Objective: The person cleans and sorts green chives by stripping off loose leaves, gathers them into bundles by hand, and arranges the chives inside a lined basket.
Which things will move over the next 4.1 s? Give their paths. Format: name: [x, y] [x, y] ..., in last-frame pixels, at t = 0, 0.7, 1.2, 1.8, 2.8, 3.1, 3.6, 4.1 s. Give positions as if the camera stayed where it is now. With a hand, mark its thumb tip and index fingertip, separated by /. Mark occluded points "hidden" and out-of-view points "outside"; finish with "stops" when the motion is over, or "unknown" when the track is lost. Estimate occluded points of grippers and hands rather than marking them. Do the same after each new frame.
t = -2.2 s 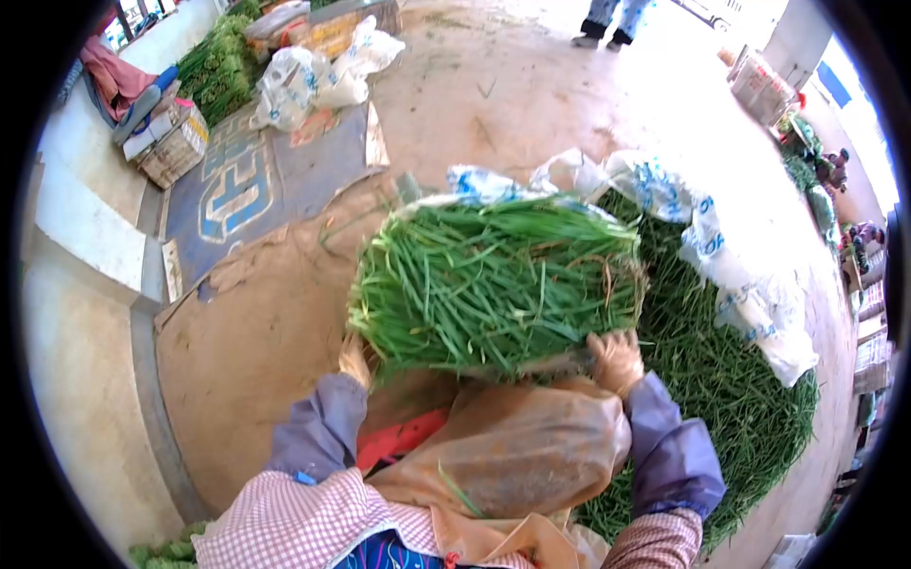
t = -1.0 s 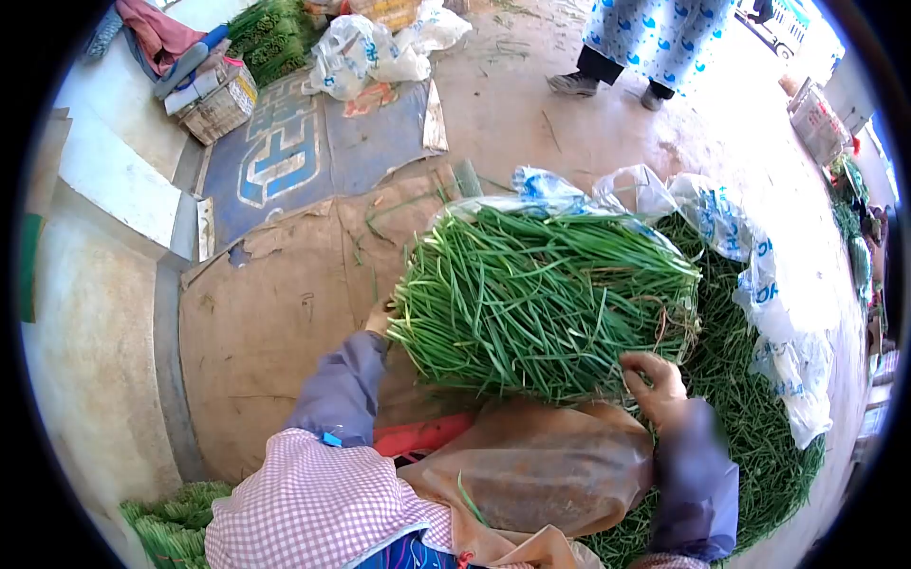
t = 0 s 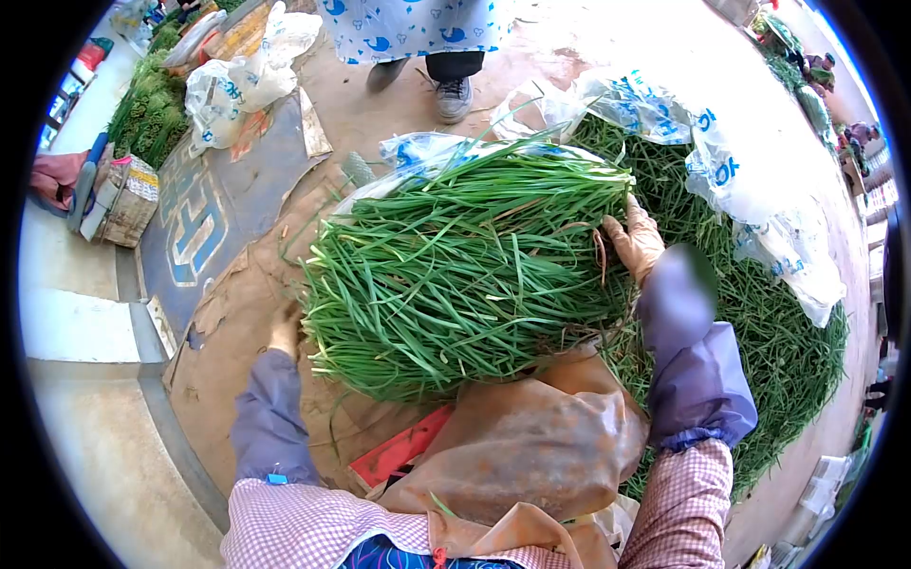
bunch of green chives: [527, 188] [523, 187] [523, 198] [519, 196] [558, 190] [593, 198] [581, 196] [524, 162]
left hand: [299, 308]/[301, 302] [457, 231]/[448, 194] [444, 186]/[426, 179] [473, 118]/[471, 101] [575, 221]/[554, 152] [613, 249]/[605, 160] [597, 208]/[601, 161] [574, 147]/[577, 127]
right hand: [608, 222]/[628, 191] [607, 207]/[592, 164] [613, 224]/[608, 185] [612, 221]/[604, 176] [587, 190]/[588, 198] [626, 186]/[603, 214] [615, 254]/[622, 232] [624, 263]/[631, 240]

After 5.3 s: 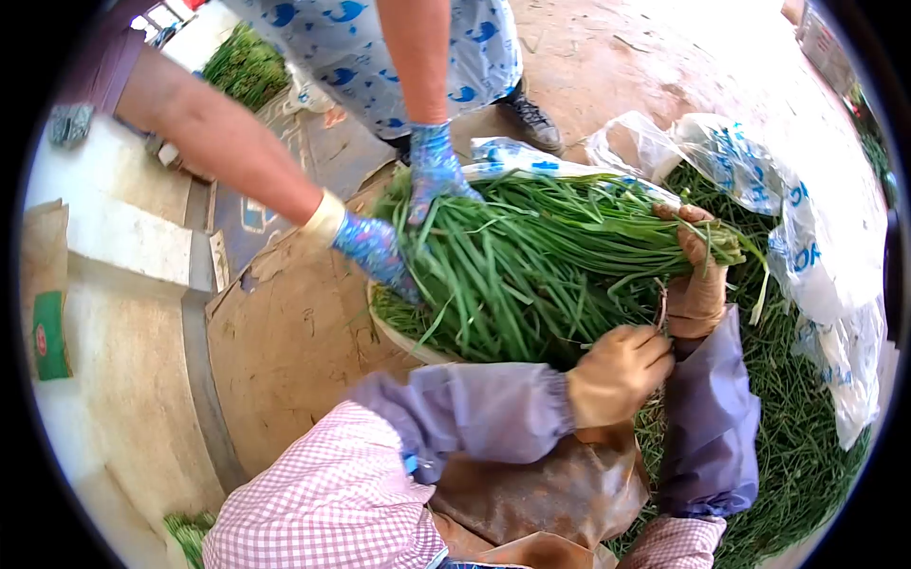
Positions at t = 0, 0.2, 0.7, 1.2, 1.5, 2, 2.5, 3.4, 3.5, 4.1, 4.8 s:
bunch of green chives: [626, 235] [615, 233] [756, 181] [702, 189] [840, 333] [789, 438] [737, 539] [671, 544] [675, 566] outside [531, 558]
brown straw twine: [662, 304] [662, 304] [662, 304] [662, 304] [662, 304] [662, 304] [624, 309] [789, 463] [785, 470] [772, 494] [772, 494]
left hand: [657, 364]/[674, 341] [674, 316]/[675, 306] [654, 223]/[665, 225] [682, 275]/[666, 223] [684, 276]/[668, 221] [560, 396]/[584, 396] [638, 325]/[671, 324] unknown
right hand: [685, 234]/[684, 214] [672, 207]/[672, 186] unknown

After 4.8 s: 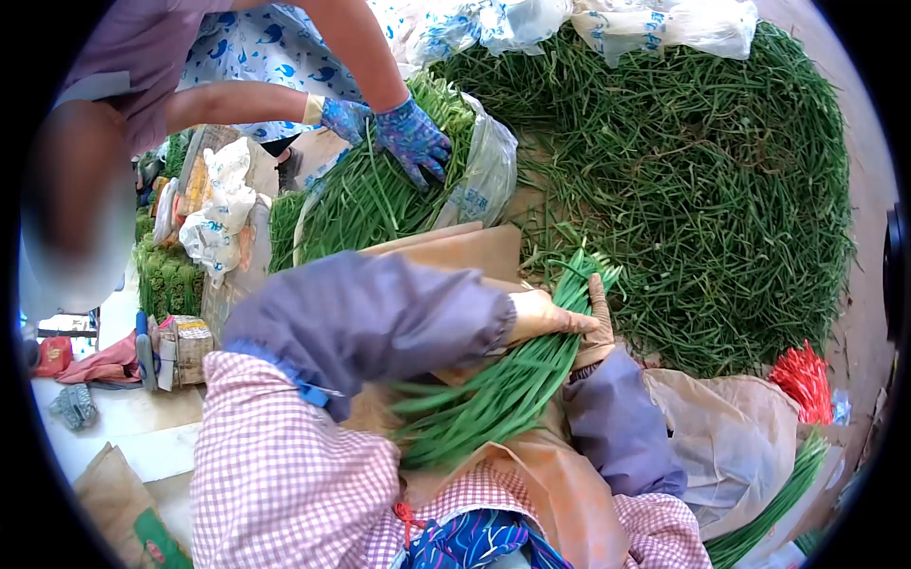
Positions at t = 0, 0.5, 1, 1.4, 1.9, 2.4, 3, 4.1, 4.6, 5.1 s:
plastic-lined basket of chives: [406, 178] [406, 178] [401, 199] [408, 210] [396, 213] [399, 209] [411, 210] [401, 203] [393, 205] [393, 205]
bunch of green chives: [512, 373] [573, 286] [248, 275] [295, 302] [314, 345] [301, 336] [303, 324] [307, 295] [395, 203] [450, 365]
left hand: [596, 328]/[568, 336] [607, 306]/[598, 280] [309, 376]/[316, 325] [321, 355]/[326, 321] [324, 335]/[317, 327] [318, 328]/[312, 321] [322, 324]/[324, 317] [343, 317]/[338, 298] [406, 297]/[422, 270] [432, 443]/[435, 418]
right hand: [597, 276]/[553, 282] [594, 236]/[587, 233] [454, 217]/[435, 195] [490, 233]/[481, 220] [485, 230]/[474, 212] [485, 237]/[476, 214] [477, 231]/[464, 208] [485, 212]/[482, 202] [479, 218]/[433, 173] [552, 283]/[498, 235]

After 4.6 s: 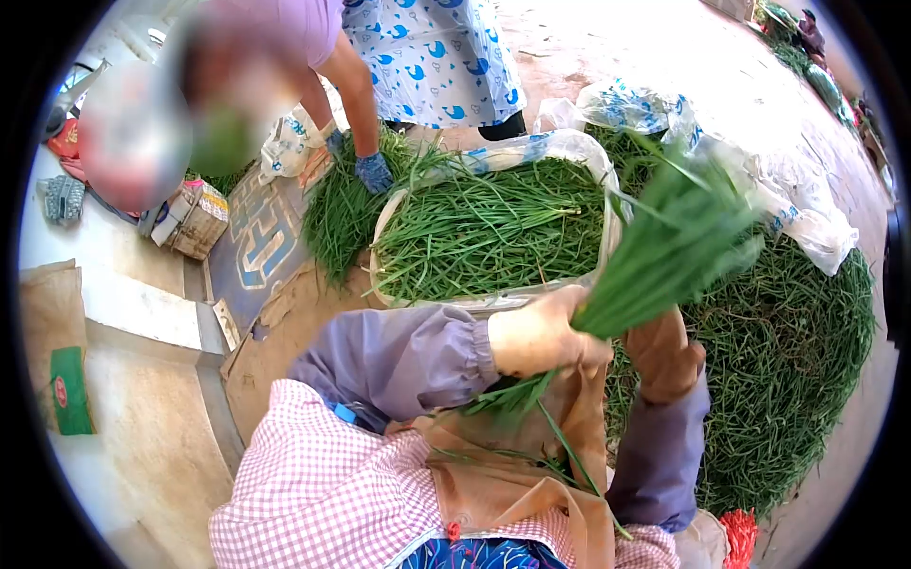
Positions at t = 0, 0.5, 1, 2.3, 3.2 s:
bunch of green chives: [633, 277] [562, 419] [573, 445] [587, 443] [585, 452]
left hand: [606, 360]/[614, 340] [505, 479]/[504, 455] [604, 468]/[636, 373] [564, 482]/[569, 475] [576, 487]/[590, 464]
right hand: [699, 336]/[645, 261] [680, 392]/[647, 333] [670, 429]/[670, 361] [724, 439]/[741, 429] [631, 430]/[645, 413]

